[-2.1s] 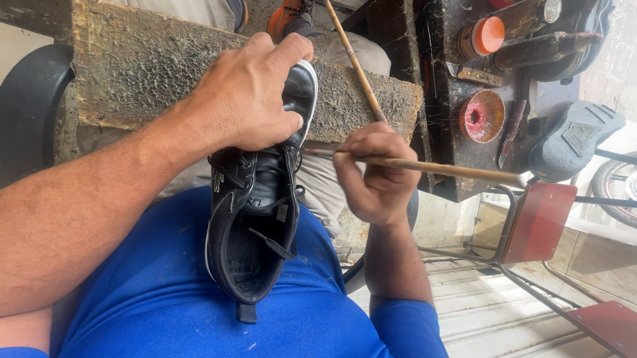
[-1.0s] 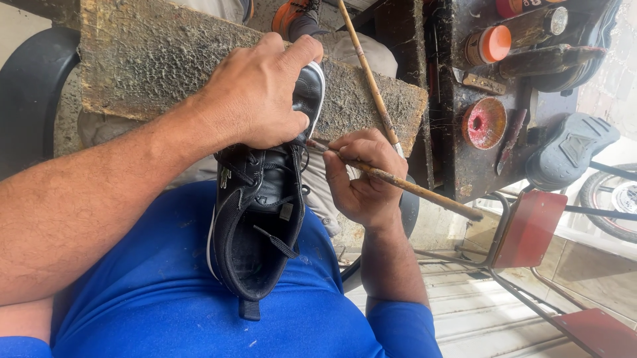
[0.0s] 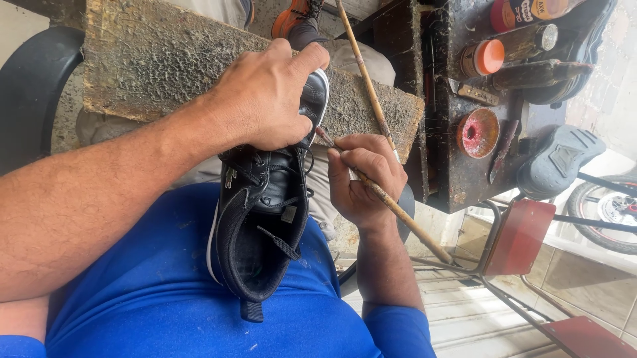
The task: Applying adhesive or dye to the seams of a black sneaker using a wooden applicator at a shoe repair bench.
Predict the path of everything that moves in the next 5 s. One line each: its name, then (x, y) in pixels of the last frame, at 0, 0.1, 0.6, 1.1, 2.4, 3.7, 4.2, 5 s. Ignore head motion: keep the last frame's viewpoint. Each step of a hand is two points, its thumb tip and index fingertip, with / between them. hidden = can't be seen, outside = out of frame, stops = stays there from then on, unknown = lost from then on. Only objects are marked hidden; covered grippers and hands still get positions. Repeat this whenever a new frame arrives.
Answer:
black sneaker with white sole: (267, 189) (267, 189) (266, 189) (266, 191) (260, 188) (252, 183) (249, 183) (244, 184)
red-tipped wooden applicator brush: (384, 196) (386, 193) (385, 196) (388, 201) (358, 212) (352, 133) (360, 123) (350, 126)
left hand: (299, 120)/(318, 66) (300, 123)/(319, 67) (297, 123)/(317, 67) (296, 121)/(317, 67) (299, 125)/(310, 73) (302, 134)/(305, 54) (302, 136)/(309, 47) (285, 148)/(304, 44)
right hand: (333, 152)/(345, 161) (335, 148)/(349, 158) (331, 156)/(341, 166) (328, 163)/(341, 172) (341, 180)/(350, 189) (326, 132)/(320, 154) (333, 129)/(330, 147) (326, 127)/(314, 147)

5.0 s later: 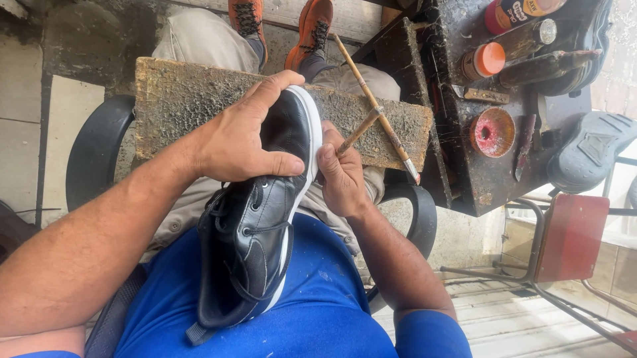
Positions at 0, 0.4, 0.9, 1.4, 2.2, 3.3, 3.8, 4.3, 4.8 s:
black sneaker with white sole: (261, 205) (258, 208) (258, 206) (264, 205) (258, 213) (225, 175) (300, 122) (310, 170) (311, 123)
red-tipped wooden applicator brush: (348, 142) (345, 145) (345, 144) (356, 150) (340, 234) (327, 198) (409, 144) (407, 109) (371, 104)
left hand: (294, 169)/(301, 78) (298, 170)/(295, 82) (304, 170)/(294, 83) (310, 165)/(299, 81) (293, 177)/(295, 82) (235, 118)/(229, 64) (241, 71)/(218, 72) (349, 161)/(335, 66) (355, 68)/(313, 23)
right hand: (326, 146)/(320, 165) (322, 145)/(301, 154) (322, 146)/(308, 160) (339, 144)/(326, 159) (316, 216)/(337, 203) (311, 215)/(294, 192) (316, 196)/(372, 103) (360, 178)/(352, 88) (344, 139)/(331, 125)

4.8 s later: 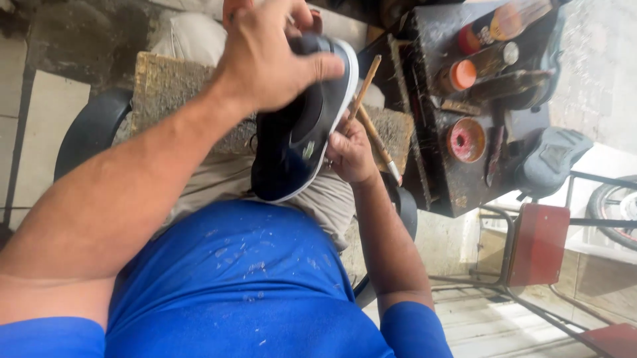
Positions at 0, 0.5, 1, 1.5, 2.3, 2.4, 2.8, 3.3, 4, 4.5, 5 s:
black sneaker with white sole: (302, 119) (298, 114) (298, 91) (296, 73) (309, 77) (307, 79) (310, 78) (303, 74) (296, 77) (297, 75) (301, 73)
red-tipped wooden applicator brush: (356, 104) (352, 104) (349, 128) (352, 137) (369, 139) (372, 140) (364, 138) (393, 153) (357, 160) (346, 158) (346, 154)
left hand: (343, 68)/(306, 27) (311, 140)/(266, 69) (311, 101)/(267, 43) (319, 80)/(259, 30) (326, 127)/(282, 52) (331, 145)/(284, 61) (320, 138)/(278, 54) (294, 118)/(277, 49) (286, 120)/(265, 50) (289, 122)/(267, 52) (289, 125)/(269, 56)
right hand: (332, 136)/(320, 123) (333, 111)/(319, 116) (321, 146)/(312, 131) (309, 157)/(308, 133) (333, 156)/(323, 132) (338, 157)/(327, 129) (337, 166)/(322, 130) (369, 150)/(351, 155) (314, 143)/(318, 145) (308, 139)/(311, 141) (306, 138)/(308, 141)

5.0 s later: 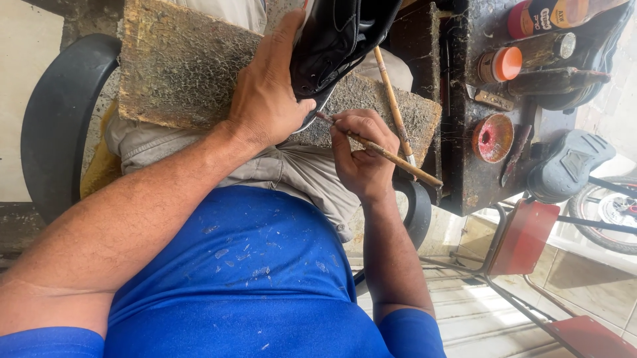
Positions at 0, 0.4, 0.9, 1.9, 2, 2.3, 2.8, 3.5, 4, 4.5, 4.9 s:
black sneaker with white sole: (335, 42) (335, 41) (339, 41) (340, 42) (341, 42) (340, 44) (337, 41) (341, 43) (327, 27) (395, 80) (337, 180)
red-tipped wooden applicator brush: (379, 150) (349, 169) (399, 147) (395, 137) (395, 137) (387, 133) (389, 138) (377, 135) (411, 161) (487, 84) (465, 94)
left hand: (311, 102)/(301, 16) (311, 100)/(299, 13) (315, 102)/(299, 12) (316, 103)/(302, 11) (317, 104)/(304, 12) (317, 106)/(303, 11) (318, 106)/(301, 12) (316, 104)/(302, 14) (323, 83)/outside (344, 137)/(357, 66) (261, 147)/(346, 131)
right hand: (334, 125)/(337, 129) (307, 154)/(306, 156) (345, 132)/(359, 129) (343, 123)/(356, 122) (341, 123)/(354, 123) (331, 123)/(344, 125) (337, 121)/(348, 124) (321, 129)/(330, 131) (376, 169)/(370, 168) (464, 95)/(454, 59) (428, 152)/(400, 115)

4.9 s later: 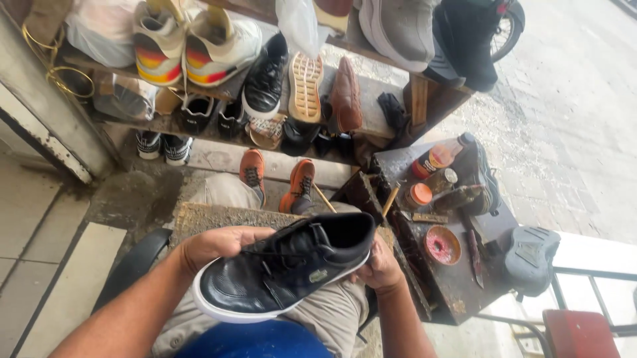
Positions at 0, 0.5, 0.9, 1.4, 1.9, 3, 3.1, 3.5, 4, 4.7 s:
black sneaker with white sole: (287, 268) (268, 186) (264, 168) (377, 115) (400, 115) (390, 115) stops
red-tipped wooden applicator brush: (384, 214) (364, 262) (320, 251) (379, 245) hidden (388, 239) (385, 237) (330, 235) (328, 227) (467, 257)
left hand: (238, 253)/(294, 243) (277, 213)/(268, 164) (267, 207)/(258, 172) (357, 140)/(362, 119) (386, 121)/(380, 100) (293, 230)/(301, 211) (291, 234)/(300, 212) (293, 225)/(301, 213) (283, 223)/(293, 202) (243, 230)/(246, 210)
right hand: (375, 257)/(350, 237) (303, 256)/(343, 218) (287, 271)/(299, 240) (338, 247)/(344, 239) (351, 221)/(348, 236) (349, 239)/(353, 233) (350, 240)/(355, 233) (336, 245)/(342, 230) (339, 245)/(339, 242) (467, 280)/(475, 264)

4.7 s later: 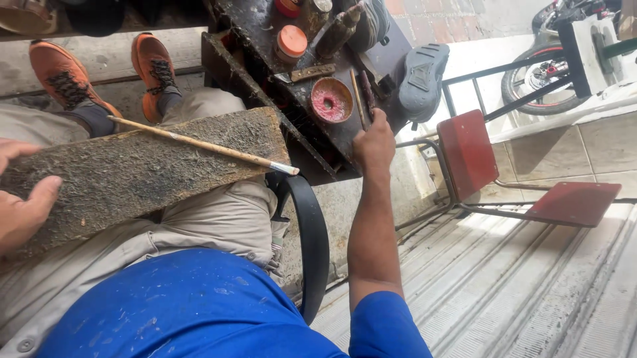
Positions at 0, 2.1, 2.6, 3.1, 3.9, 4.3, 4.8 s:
long wooden brush with white ferrule: (204, 144) (386, 113) (364, 111) (361, 107) stops
plastic bottle of red liquid with dark cap: (289, 6) (289, 6) (289, 6) (289, 6) (289, 6) (289, 6) outside
right hand: (365, 132)/(372, 111) (376, 155)/(383, 140) (374, 141)/(373, 129) (326, 142)/(332, 121) (222, 199)/(218, 183) (250, 153)/(252, 146) outside

